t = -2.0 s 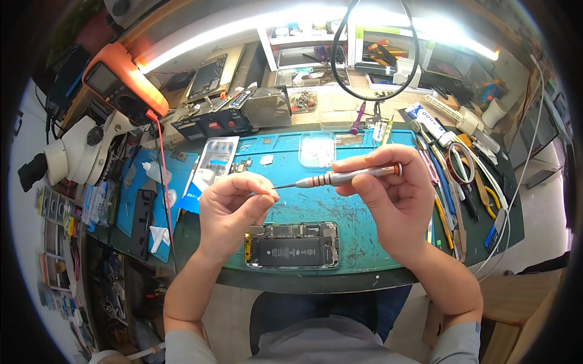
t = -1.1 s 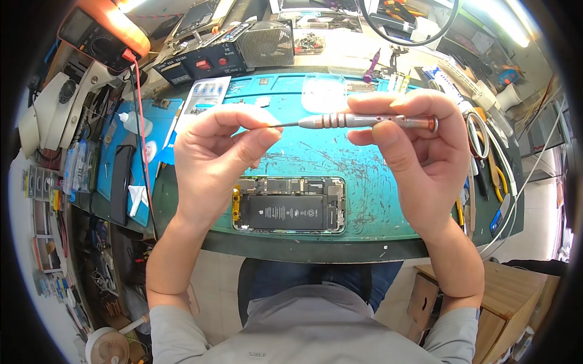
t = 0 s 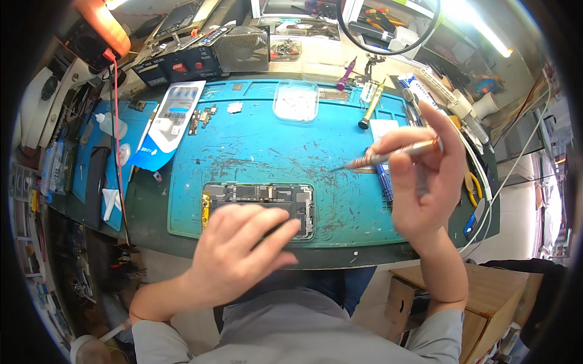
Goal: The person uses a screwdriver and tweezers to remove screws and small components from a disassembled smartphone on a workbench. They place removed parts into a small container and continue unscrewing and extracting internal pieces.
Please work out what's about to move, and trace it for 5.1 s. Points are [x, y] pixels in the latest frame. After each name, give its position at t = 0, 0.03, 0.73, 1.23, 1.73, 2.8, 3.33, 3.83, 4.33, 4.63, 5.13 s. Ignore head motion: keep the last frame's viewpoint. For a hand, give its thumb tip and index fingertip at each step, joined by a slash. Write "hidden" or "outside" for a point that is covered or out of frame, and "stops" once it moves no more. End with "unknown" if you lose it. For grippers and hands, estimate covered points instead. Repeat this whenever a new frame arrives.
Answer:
silver precision screwdriver with orange rings: [387, 157] [385, 163] [353, 208] [341, 225] [345, 223] [336, 229] hidden hidden hidden hidden hidden
left hand: [288, 261]/[293, 226] [292, 263]/[295, 226] [303, 261]/[296, 240] [300, 257]/[294, 243] [293, 256]/[297, 242] [291, 255]/[296, 243] [288, 253]/[296, 241] [282, 255]/[288, 248] [284, 247]/[289, 241] stops
right hand: [396, 157]/[417, 95] [391, 163]/[411, 102] [350, 208]/[352, 168] [337, 225]/[333, 194] [338, 227]/[330, 196] [330, 237]/[318, 204] [314, 265]/[299, 260] [309, 258]/[286, 240] [309, 246]/[286, 214] [304, 252]/[275, 215] [313, 243]/[297, 200]

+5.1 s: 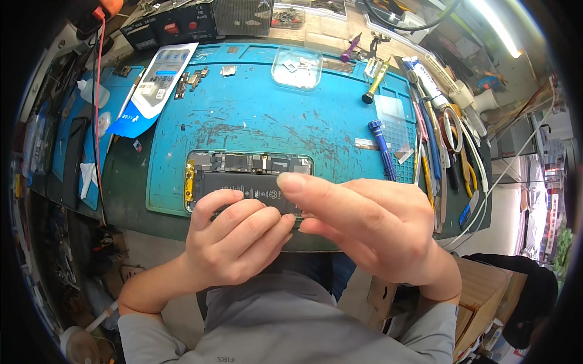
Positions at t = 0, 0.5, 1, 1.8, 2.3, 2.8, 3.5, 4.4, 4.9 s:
silver precision screwdriver with orange rings: hidden [393, 136] [385, 68] [314, 90] [308, 89] [304, 94] [310, 93] [312, 98] [360, 120]
left hand: [277, 226]/[284, 218] [271, 228]/[286, 222] [270, 232]/[287, 218] [191, 140]/[199, 123] [238, 120]/[237, 110] [244, 121]/[239, 115] [241, 116]/[237, 111] [245, 127]/[243, 110] [252, 142]/[256, 132]
right hand: [312, 222]/[300, 168] [396, 135]/[428, 69] [389, 93]/[426, 24] [317, 90]/[326, 68] [313, 90]/[326, 69] [307, 96]/[323, 71] [313, 96]/[335, 71] [315, 104]/[334, 68] [356, 118]/[370, 50]

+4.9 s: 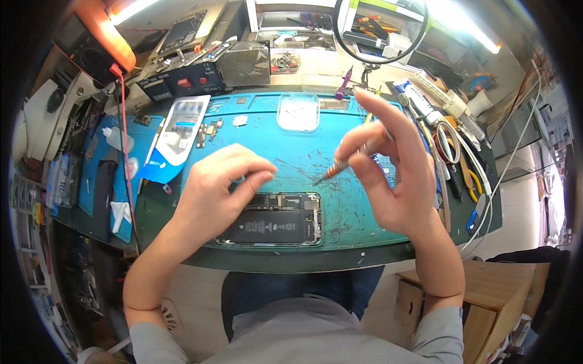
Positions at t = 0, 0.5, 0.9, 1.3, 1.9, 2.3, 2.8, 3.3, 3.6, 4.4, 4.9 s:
silver precision screwdriver with orange rings: [351, 158] [343, 201] hidden hidden hidden [328, 204] [368, 162] [406, 180] stops
metal tweezers with yellow marking: hidden [418, 177] [418, 177] [418, 177] [418, 177] [418, 177] [418, 177] [418, 177] [418, 177] [420, 184] [417, 193]
left hand: [267, 182]/[270, 174] [299, 219]/[312, 211] [299, 220]/[310, 212] [293, 207]/[303, 196] [263, 163]/[271, 152] [260, 161]/[270, 149] [267, 202]/[278, 180] [293, 260]/[311, 233] [272, 254]/[277, 217] [268, 221]/[280, 198] [269, 213]/[286, 197]
right hand: [347, 157]/[350, 99] [332, 203]/[316, 166] [331, 207]/[309, 177] [325, 222]/[306, 179] [333, 215]/[307, 175] [336, 212]/[310, 175] [359, 171]/[367, 108] [407, 174]/[410, 157] [439, 175]/[442, 165] [425, 188]/[419, 177] [428, 197]/[424, 182]

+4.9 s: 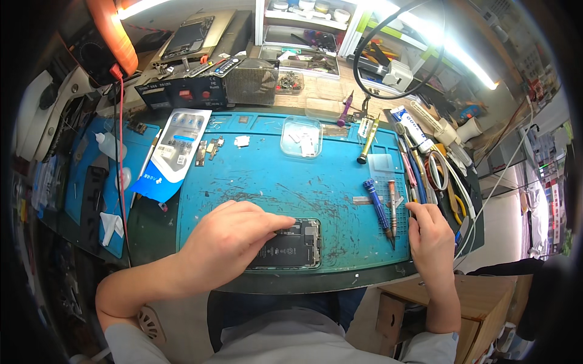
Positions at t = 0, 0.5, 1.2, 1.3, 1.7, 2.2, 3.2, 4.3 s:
metal tweezers with yellow marking: [407, 218] [431, 241] [366, 218] [351, 221] [336, 233] stops
left hand: [269, 235]/[287, 222] [274, 267]/[282, 241] [273, 265]/[282, 241] [273, 264]/[281, 240] [260, 255]/[272, 231] [243, 251]/[280, 238] [244, 253]/[272, 235] [245, 249]/[273, 237]
right hand: [416, 220]/[413, 206] [432, 237]/[428, 230] [345, 250]/[343, 222] [326, 248]/[323, 223] [313, 255]/[311, 235] stops

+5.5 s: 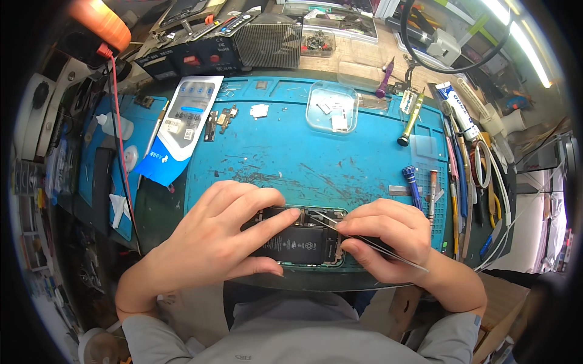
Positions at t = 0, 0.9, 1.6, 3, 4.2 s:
metal tweezers with yellow marking: [366, 239] [397, 129] [393, 129] [397, 111] [348, 258]
left hand: [281, 276]/[293, 217] [252, 106]/[253, 102] [220, 105]/[228, 88] [224, 103]/[228, 84] [306, 195]/[320, 197]
right hand: [343, 243]/[344, 227] [369, 124]/[373, 107] [367, 124]/[366, 107] [372, 107]/[367, 98] [336, 214]/[331, 204]

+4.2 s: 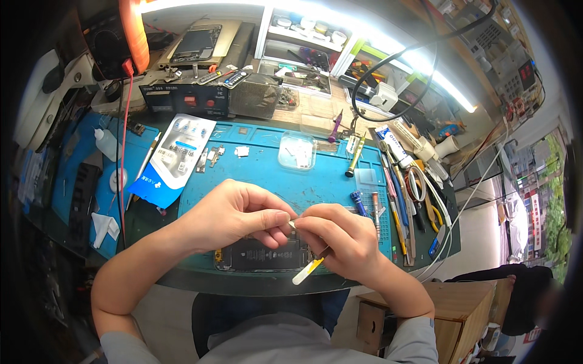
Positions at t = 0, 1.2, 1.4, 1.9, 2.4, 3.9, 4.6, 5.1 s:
metal tweezers with yellow marking: [319, 258] [307, 268] [299, 269] [296, 273] [289, 269] [311, 277] stops
small silver metal bracket: [292, 225] [283, 253] [282, 247] [282, 250] [282, 240] stops
left hand: [283, 214]/[291, 217] [265, 228]/[272, 216] [264, 236]/[269, 227] [267, 238]/[286, 220] [266, 234]/[292, 210] [260, 230]/[292, 200] [257, 221]/[286, 194] [250, 247]/[274, 233]
right hand: [304, 228]/[302, 218] [296, 257]/[297, 252] [290, 256]/[291, 248] [290, 258]/[294, 249] [294, 250]/[293, 242] [294, 272]/[300, 259] stops

